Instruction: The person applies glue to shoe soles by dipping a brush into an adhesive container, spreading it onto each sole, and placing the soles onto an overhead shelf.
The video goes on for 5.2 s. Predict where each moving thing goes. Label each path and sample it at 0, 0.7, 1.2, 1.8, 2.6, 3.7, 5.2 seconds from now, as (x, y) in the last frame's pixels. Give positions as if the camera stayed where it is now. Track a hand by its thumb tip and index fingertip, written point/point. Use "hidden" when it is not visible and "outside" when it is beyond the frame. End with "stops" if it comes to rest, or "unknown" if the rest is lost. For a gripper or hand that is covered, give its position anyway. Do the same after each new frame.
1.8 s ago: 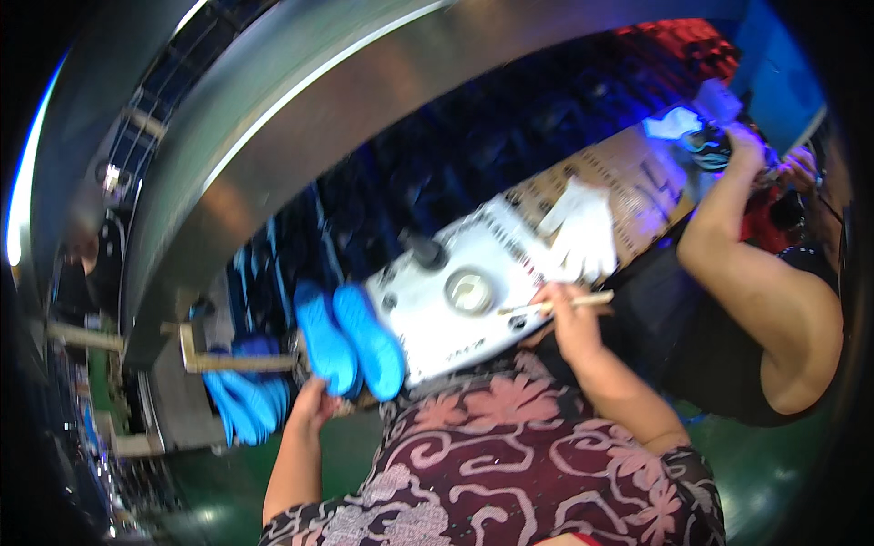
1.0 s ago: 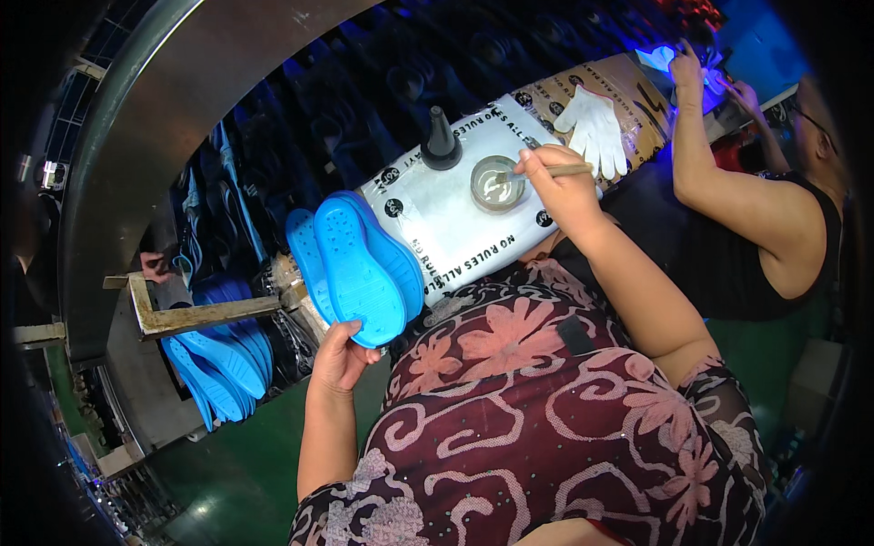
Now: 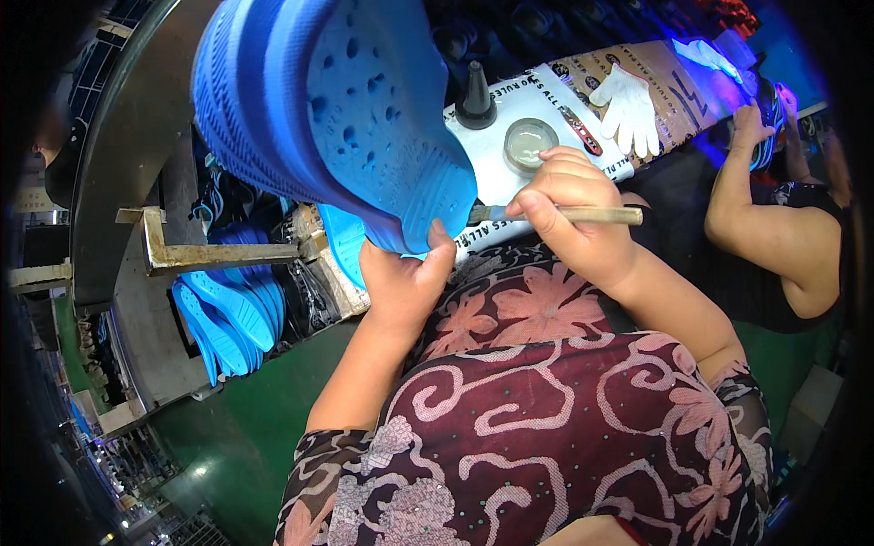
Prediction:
wooden-handled glue brush: (557, 214) (568, 211) (561, 227) (593, 205) hidden (627, 197) (592, 222)
blue shoe sole: (358, 130) (367, 136) (337, 164) (337, 168) hidden hidden hidden
blue shoe sole: hidden hidden hidden hidden hidden (391, 215) (383, 119)
left hand: (439, 227)/(426, 207) (442, 228)/(438, 214) (448, 227)/(438, 197) (435, 211)/(424, 184) unknown
right hand: (522, 201)/(529, 211) (529, 199)/(537, 207) (521, 216)/(529, 223) (566, 176)/(561, 203) unknown

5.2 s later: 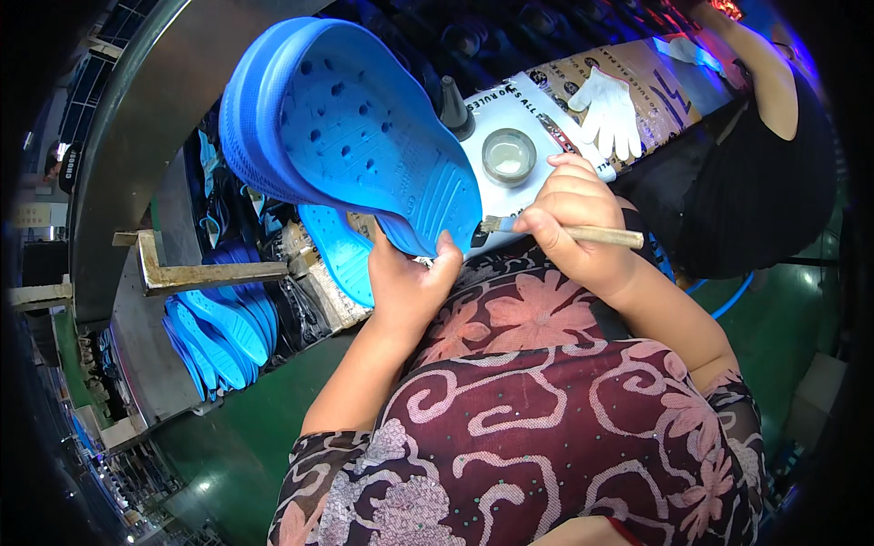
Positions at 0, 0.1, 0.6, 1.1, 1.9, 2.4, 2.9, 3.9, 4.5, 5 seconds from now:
wooden-handled glue brush: (563, 231) (553, 245) (553, 243) (570, 241) (659, 218) (630, 205) (604, 204) (566, 241) (575, 231) (565, 243)
blue shoe sole: (358, 139) (359, 137) (341, 175) (333, 201) hidden hidden hidden hidden hidden hidden
blue shoe sole: (336, 248) (336, 248) (336, 248) (336, 248) (336, 248) (336, 248) (339, 238) (386, 131) (393, 139) (361, 148)
left hand: (446, 236)/(417, 202) (446, 235)/(418, 201) (451, 232)/(440, 212) (447, 235)/(432, 212) unknown
right hand: (521, 224)/(531, 229) (512, 237)/(526, 240) (514, 233)/(524, 237) (531, 225)/(541, 235) (645, 193)/(633, 208) (614, 184)/(603, 201) (577, 190)/(571, 208) (527, 223)/(539, 238) (533, 220)/(545, 227) (528, 233)/(537, 236)

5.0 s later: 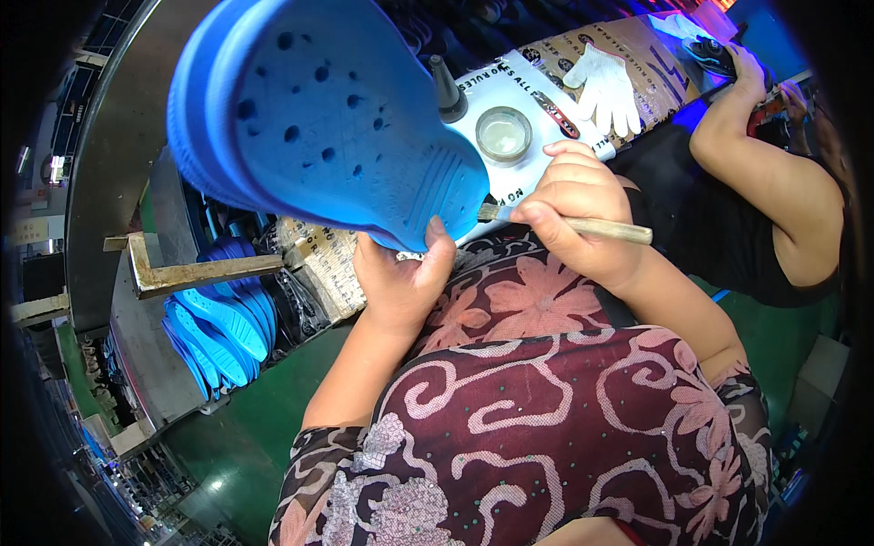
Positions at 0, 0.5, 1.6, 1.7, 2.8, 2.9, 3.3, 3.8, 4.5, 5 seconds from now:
wooden-handled glue brush: (565, 222) (559, 226) (650, 214) (664, 209) (422, 163) (327, 206) (271, 292) (274, 284) (353, 284) (406, 240)
blue shoe sole: (339, 130) (317, 134) (627, 59) (724, 25) hidden hidden hidden hidden hidden hidden
stack of blue shoe soles: hidden hidden hidden hidden (222, 338) (222, 338) (218, 336) (216, 336) (304, 377) (317, 320)
stack of blue shoe soles: hidden hidden hidden hidden (232, 305) (232, 305) (232, 305) (242, 295) (312, 309) (364, 248)
blue shoe sole: hidden hidden hidden hidden (226, 310) (226, 310) (226, 310) (239, 297) (310, 310) (360, 251)
blue shoe sole: hidden hidden hidden hidden (212, 342) (212, 342) (223, 329) (224, 327) (311, 368) (324, 312)
left hand: (437, 224)/(399, 197) (430, 213)/(380, 184) (529, 207)/(502, 107) (639, 110)/(591, 49) (223, 384)/(209, 397) (218, 386)/(211, 396) (234, 363)/(246, 362) (233, 338)/(238, 327) (353, 366)/(348, 351) (366, 328)/(348, 300)
right hand: (526, 213)/(535, 216) (527, 212)/(536, 218) (618, 171)/(607, 188) (625, 172)/(614, 187) (396, 153)/(389, 172) (333, 204)/(314, 212) (263, 315)/(267, 274) (255, 306)/(282, 250) (345, 307)/(328, 263) (405, 268)/(387, 224)

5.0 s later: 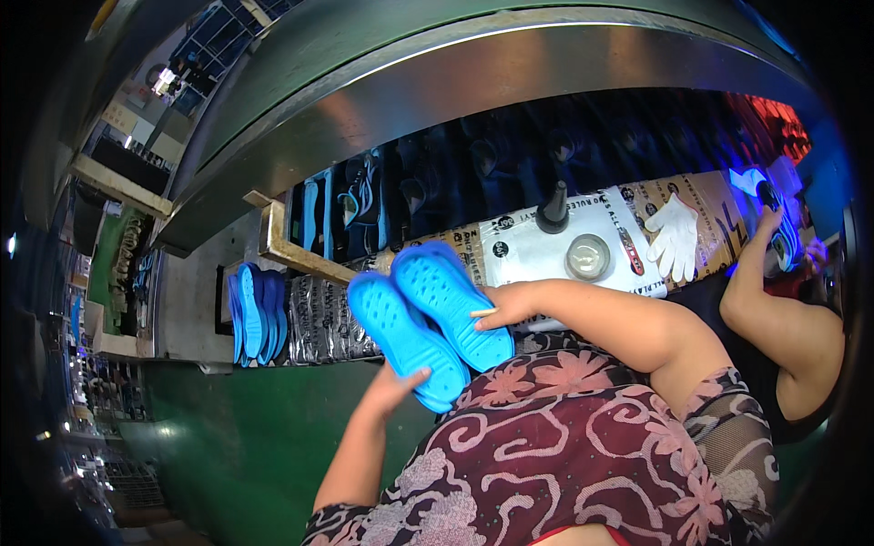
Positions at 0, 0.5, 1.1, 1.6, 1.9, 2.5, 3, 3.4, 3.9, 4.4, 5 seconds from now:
wooden-handled glue brush: (485, 313) (621, 247) (632, 288) (616, 256) (629, 254) (651, 284) (606, 315) (604, 311) (600, 319) (603, 329) (638, 314)
stack of blue shoe soles: (407, 344) (413, 273) (429, 278) stops
stack of blue shoe soles: (455, 306) (482, 286) stops
blue shoe sole: (452, 307) (454, 286) (454, 286) (449, 290) (456, 291) (476, 202) (480, 189) (473, 193) (451, 202) (418, 218) (392, 194)
blue shoe sole: (406, 341) (403, 273) (413, 275) stops
left hand: (425, 369)/(416, 341) (401, 324)/(383, 299) (435, 339)/(410, 312) (425, 329)/(415, 306) (422, 328)/(427, 317) (508, 284)/(489, 254) (523, 293)/(507, 260) (520, 297)/(501, 264) (517, 301)/(498, 270) (516, 299)/(500, 279) (508, 277)/(487, 238)
right hand: (478, 333)/(472, 294) (610, 229)/(586, 234) (643, 265)/(623, 279) (608, 244)/(604, 253) (620, 238)/(613, 249) (659, 261)/(634, 271) (589, 302)/(587, 307) (586, 295)/(585, 303) (578, 309)/(585, 314) (580, 314)/(582, 320) (623, 294)/(618, 307)

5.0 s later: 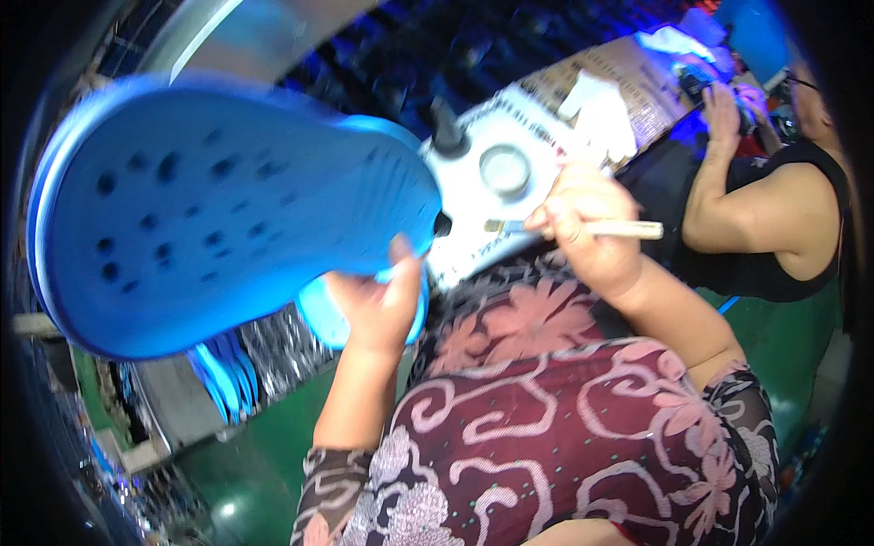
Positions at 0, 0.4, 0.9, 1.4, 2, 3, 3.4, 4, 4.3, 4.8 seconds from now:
wooden-handled glue brush: (574, 228) (663, 224) (649, 213) (592, 211) (592, 217) (561, 255) (566, 250) (552, 262) stops
blue shoe sole: (239, 216) (611, 127) hidden hidden hidden hidden hidden hidden hidden hidden
blue shoe sole: (322, 314) (322, 314) (322, 314) (322, 314) (307, 290) (364, 190) (361, 191) (352, 198) (339, 200) (325, 213)
left hand: (400, 244)/(355, 213) (611, 266)/(596, 163) unknown
right hand: (544, 211)/(545, 228) (623, 205)/(614, 221) (648, 191)/(630, 211) (582, 189)/(566, 211) (584, 191)/(571, 215) (529, 244)/(535, 256) (531, 237)/(537, 251) (521, 257)/(529, 260) stops

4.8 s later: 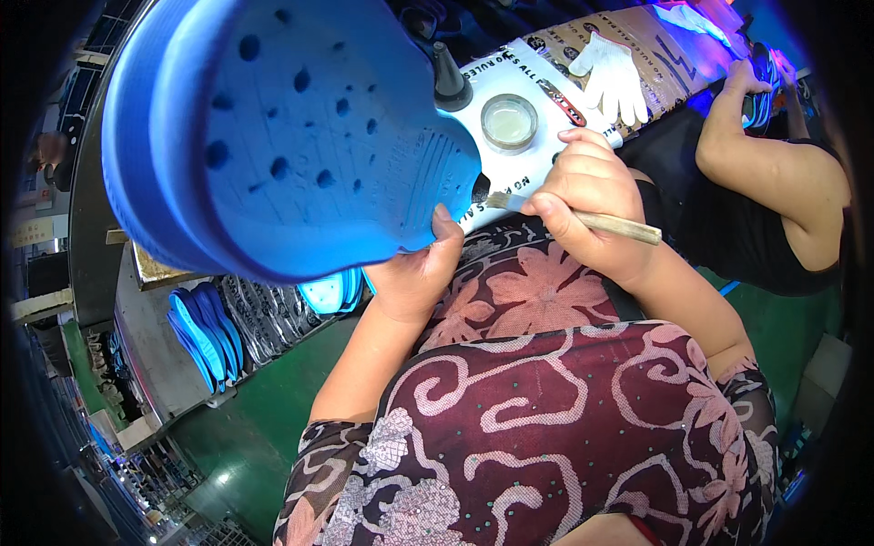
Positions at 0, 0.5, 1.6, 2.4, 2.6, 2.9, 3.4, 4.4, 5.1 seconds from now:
wooden-handled glue brush: (574, 217) (672, 174) (615, 177) (537, 124) (551, 116) (586, 104) (597, 168) (580, 184) (583, 186)
blue shoe sole: (377, 218) (377, 218) (377, 218) (381, 211) (382, 210) (347, 171) (347, 77) (361, 83) (349, 82)
left hand: (441, 206)/(425, 186) (486, 237)/(455, 114) (353, 264)/(335, 252) (376, 258)/(387, 241) (377, 260)/(388, 244) (399, 231)/(380, 202) (449, 172)/(413, 139) (452, 184)/(418, 149) (457, 183)/(423, 147)
right hand: (538, 203)/(551, 206) (625, 163)/(621, 181) (595, 158)/(585, 178) (519, 119)/(526, 125) (529, 108)/(532, 115) (584, 76)/(564, 95) (575, 134)/(561, 161) (531, 172)/(544, 176) (529, 178)/(549, 180)

